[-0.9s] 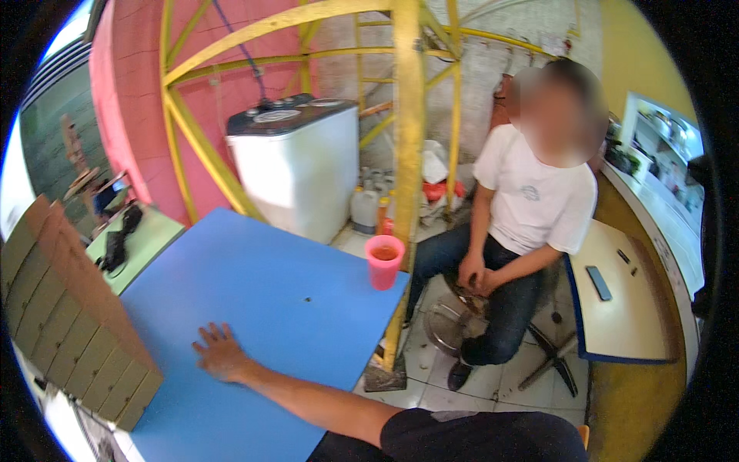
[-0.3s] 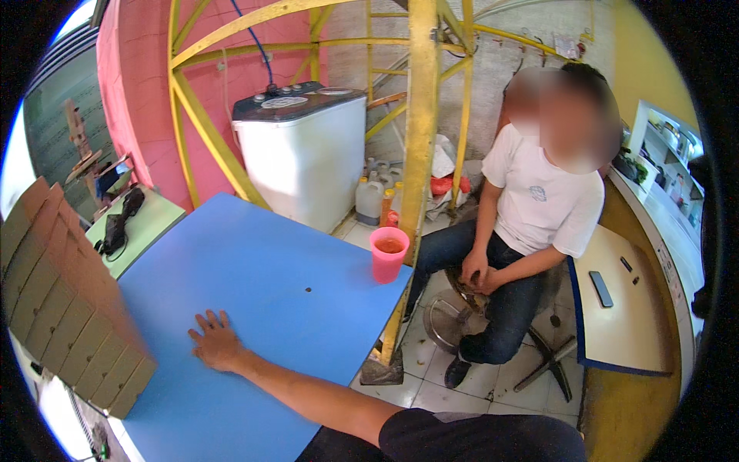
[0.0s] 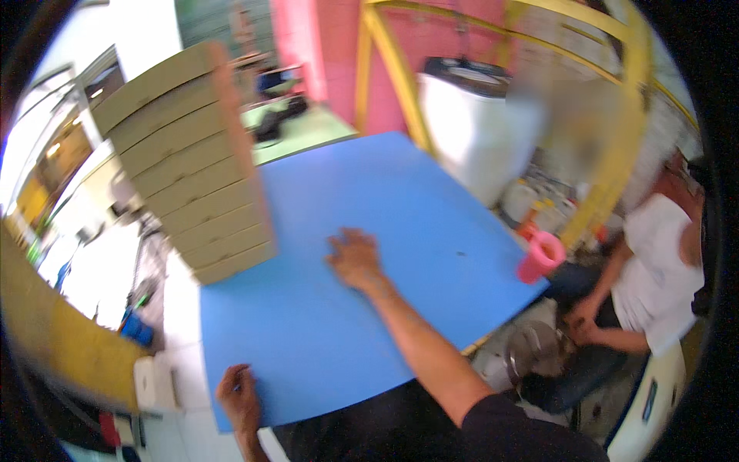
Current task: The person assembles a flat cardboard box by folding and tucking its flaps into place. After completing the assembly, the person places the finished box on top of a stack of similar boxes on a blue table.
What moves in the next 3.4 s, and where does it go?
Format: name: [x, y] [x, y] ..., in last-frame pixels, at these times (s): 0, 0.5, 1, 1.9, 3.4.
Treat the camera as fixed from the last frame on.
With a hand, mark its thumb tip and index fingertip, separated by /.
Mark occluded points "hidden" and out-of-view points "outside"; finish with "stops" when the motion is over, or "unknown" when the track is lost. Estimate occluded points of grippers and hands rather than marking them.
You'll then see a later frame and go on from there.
stack of brown cardboard boxes: [192, 173] [192, 173] [188, 173] [170, 224] [187, 237]
left hand: [245, 372]/[245, 368] [178, 299]/[186, 295] [168, 276]/[177, 267] [180, 342]/[189, 323] [161, 308]/[180, 290]
right hand: [328, 259]/[332, 239] [308, 236]/[317, 217] [264, 231]/[265, 221] [286, 282]/[276, 267] [287, 217]/[266, 230]

